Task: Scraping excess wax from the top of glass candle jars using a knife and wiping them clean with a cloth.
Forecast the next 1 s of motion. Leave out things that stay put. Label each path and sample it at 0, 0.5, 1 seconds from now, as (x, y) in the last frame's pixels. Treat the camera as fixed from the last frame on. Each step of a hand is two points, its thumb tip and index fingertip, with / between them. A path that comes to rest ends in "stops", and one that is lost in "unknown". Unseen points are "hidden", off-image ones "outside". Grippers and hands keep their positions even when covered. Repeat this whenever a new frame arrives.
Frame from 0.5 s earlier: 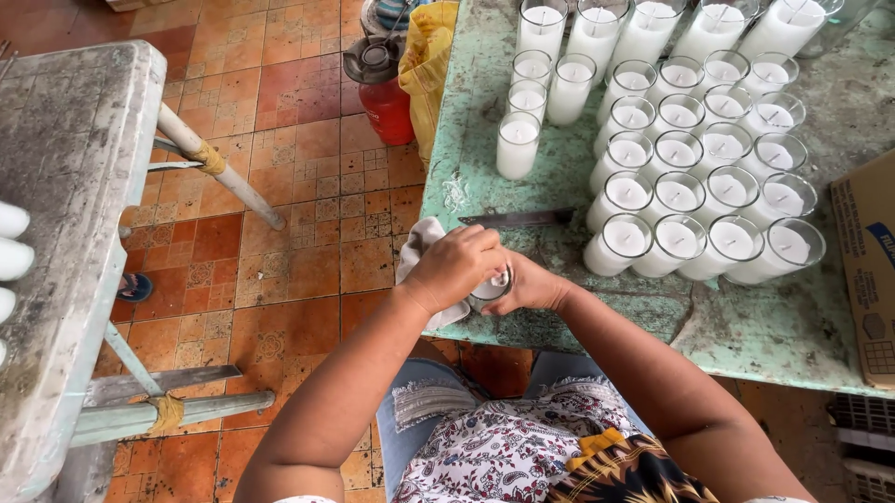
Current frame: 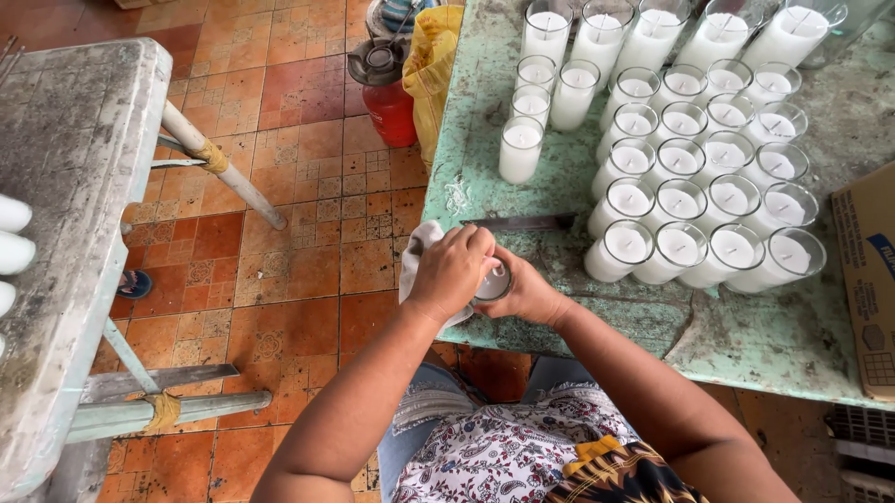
glass jar with white candle: (492, 281) (510, 258) (506, 264)
left hand: (498, 261)/(483, 254) (399, 218)/(400, 215) (455, 308)/(447, 275)
right hand: (474, 314)/(477, 262) (479, 285)/(505, 232) (484, 329)/(516, 300)

